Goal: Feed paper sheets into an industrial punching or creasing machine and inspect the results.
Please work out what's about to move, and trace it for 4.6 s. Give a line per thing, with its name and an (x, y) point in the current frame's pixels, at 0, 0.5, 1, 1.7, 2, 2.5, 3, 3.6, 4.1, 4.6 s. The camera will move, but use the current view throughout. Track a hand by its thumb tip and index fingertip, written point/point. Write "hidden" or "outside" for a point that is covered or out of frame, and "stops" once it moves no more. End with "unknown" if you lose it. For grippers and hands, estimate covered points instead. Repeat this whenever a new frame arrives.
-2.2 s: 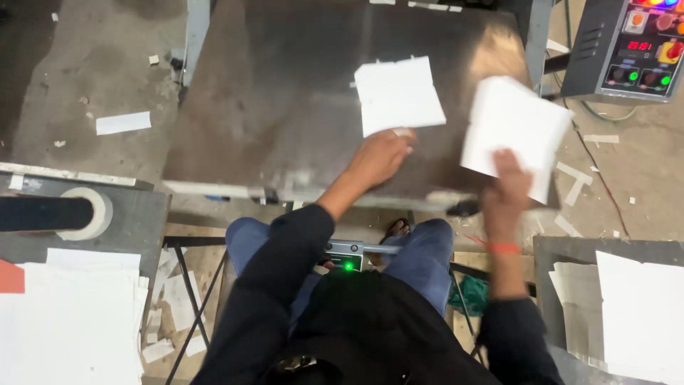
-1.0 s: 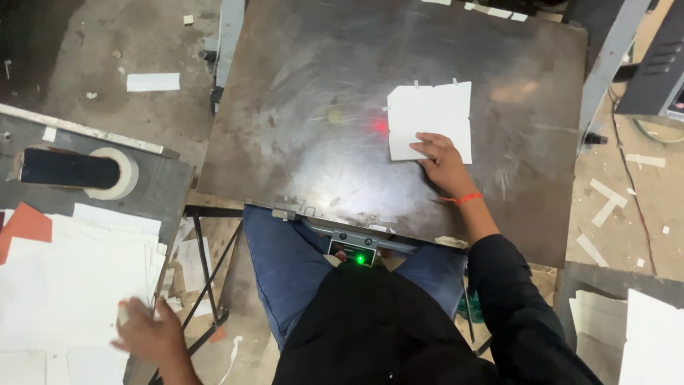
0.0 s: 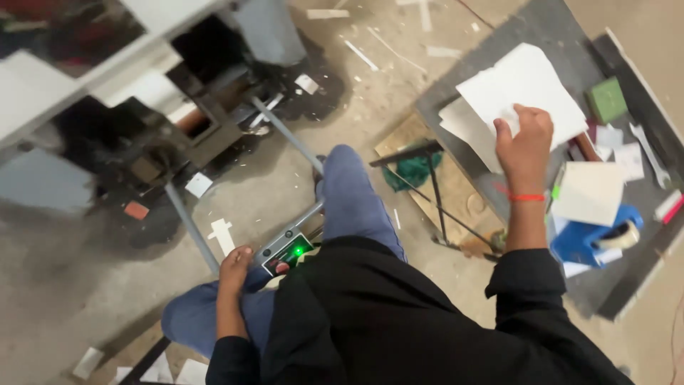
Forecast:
white die-cut paper sheet: hidden hidden hidden (231, 212) (90, 362) outside outside hidden hidden hidden
white die-cut paper sheet: (520, 98) (523, 111) (515, 79) (212, 116) (205, 108) (205, 109) (149, 37) hidden hidden (99, 15)
white die-cut paper sheet: hidden hidden hidden (471, 143) (471, 143) (471, 143) (471, 143) (530, 110) (526, 116) hidden
left hand: (250, 250)/(252, 248) (250, 254)/(251, 252) (281, 266)/(277, 251) (262, 261)/(244, 234) outside outside (218, 286)/(208, 282) (236, 251)/(239, 251) (249, 262)/(246, 259) (282, 242)/(283, 229)
right hand: (498, 126)/(506, 116) (512, 146)/(517, 138) (519, 107)/(507, 87) (249, 139)/(222, 135) (237, 127)/(211, 129) (235, 141)/(206, 128) (157, 110)/(139, 79) (494, 138)/(514, 127) (496, 136)/(503, 134) (474, 70)/(468, 46)

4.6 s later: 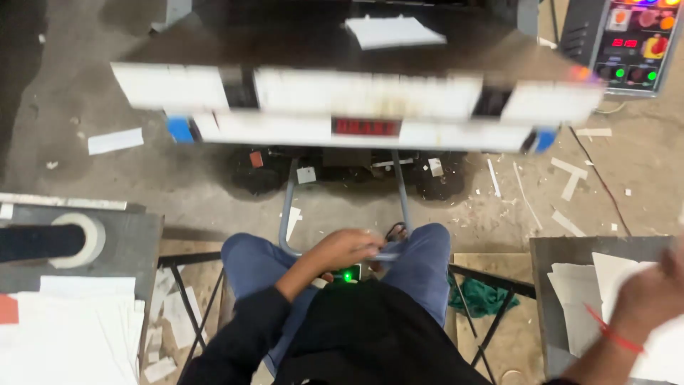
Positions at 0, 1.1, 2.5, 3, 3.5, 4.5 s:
white die-cut paper sheet: (393, 32) (91, 292) hidden hidden hidden hidden
white die-cut paper sheet: hidden (382, 126) hidden hidden (395, 25) (139, 263)
white die-cut paper sheet: hidden (619, 287) (629, 305) hidden hidden (379, 127)
left hand: (369, 247)/(376, 238) (121, 348)/(117, 329) (318, 245)/(315, 245) (325, 248)/(323, 251) (367, 237)/(373, 235) (153, 313)/(153, 293)
right hand: (642, 239)/(652, 216) (399, 158)/(379, 145) (598, 318)/(612, 335) unknown

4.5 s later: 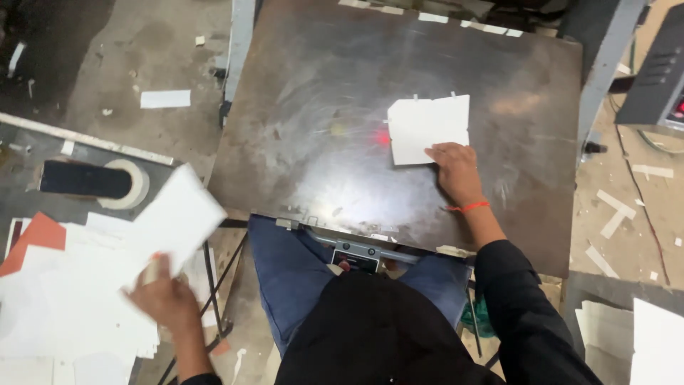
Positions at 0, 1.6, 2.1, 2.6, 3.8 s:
white die-cut paper sheet: (429, 130) hidden hidden (464, 34) (113, 275)
white die-cut paper sheet: (658, 342) (666, 344) outside hidden (431, 128)
left hand: (177, 279)/(179, 259) (336, 235)/(333, 232) (344, 236)/(342, 234) (396, 254)/(400, 255) (152, 309)/(142, 298)
right hand: (442, 162)/(426, 151) (624, 348)/(637, 351) (641, 369)/(649, 369) unknown

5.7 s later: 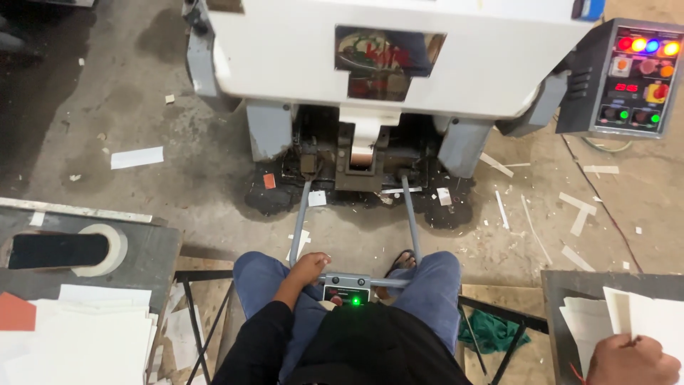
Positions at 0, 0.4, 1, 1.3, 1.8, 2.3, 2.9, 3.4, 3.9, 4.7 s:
white die-cut paper sheet: hidden (410, 65) (366, 219) (194, 249) (83, 352) hidden hidden hidden hidden hidden
white die-cut paper sheet: (648, 321) (544, 254) (401, 161) (394, 148) (388, 146) (400, 97) hidden hidden (408, 71) (269, 225)
white die-cut paper sheet: hidden hidden (621, 314) (621, 314) (621, 314) (621, 314) (632, 319) (635, 305) (546, 249) (388, 149)
left hand: (327, 263)/(330, 263) (384, 261)/(387, 263) (348, 262)/(355, 236) (190, 304)/(192, 279) (144, 362)/(117, 368) (240, 273)/(236, 265) (325, 264)/(323, 263) (324, 266)/(324, 266) (380, 265)/(383, 264) (260, 274)/(264, 254)

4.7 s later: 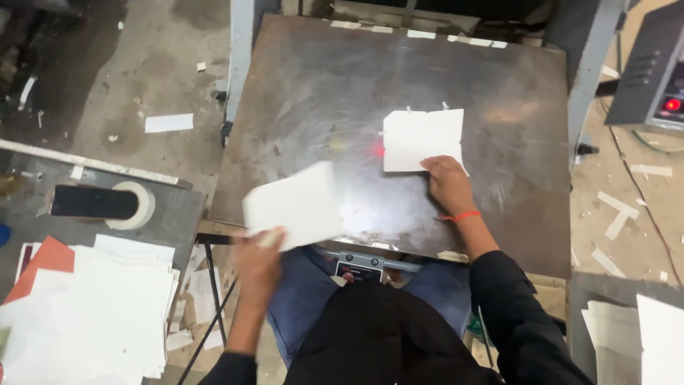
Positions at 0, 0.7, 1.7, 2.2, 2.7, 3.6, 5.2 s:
white die-cut paper sheet: (293, 206) (99, 309) hidden hidden hidden hidden hidden
white die-cut paper sheet: (424, 141) (418, 141) hidden hidden (461, 37) (237, 212) hidden
white die-cut paper sheet: (663, 340) (663, 340) outside (678, 338) (584, 263) (424, 136) hidden
left hand: (280, 255)/(285, 234) (156, 321)/(137, 321) (345, 244)/(342, 244) (346, 249)/(343, 250) (404, 255)/(411, 255) (229, 267)/(231, 245) (341, 247)/(333, 248)
right hand: (436, 172)/(424, 164) (420, 176)/(419, 157) (648, 348)/(665, 366) (624, 363)/(661, 372) (660, 309)/(667, 288) (431, 169)/(416, 158) (625, 360)/(646, 372)

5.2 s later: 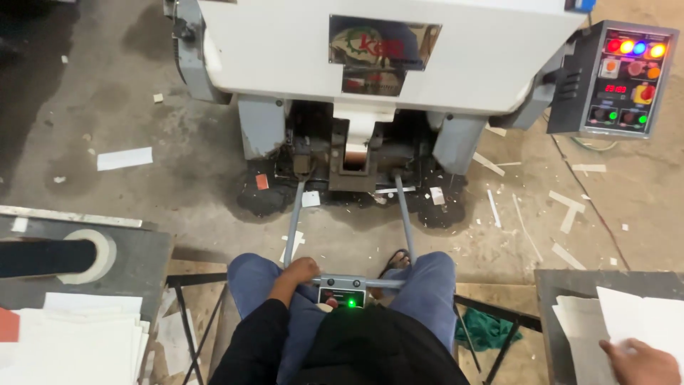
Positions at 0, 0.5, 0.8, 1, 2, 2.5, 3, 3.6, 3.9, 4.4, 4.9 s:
white die-cut paper sheet: hidden hidden hidden (401, 66) (131, 284) hidden hidden hidden hidden hidden hidden
white die-cut paper sheet: (643, 326) hidden hidden hidden (391, 154) (387, 153) (395, 76) hidden hidden hidden (375, 141)
white die-cut paper sheet: hidden hidden hidden hidden (619, 314) (619, 314) (619, 314) (619, 314) outside (683, 338) (425, 154)
left hand: (324, 269)/(317, 270) (328, 269)/(326, 268) (343, 275)/(352, 275) (395, 272)/(399, 269) (142, 345)/(136, 323) (144, 360)/(131, 362) (319, 266)/(315, 257) (323, 256)/(323, 255) (323, 260)/(321, 258) (343, 267)/(345, 259) (401, 203)/(388, 172)

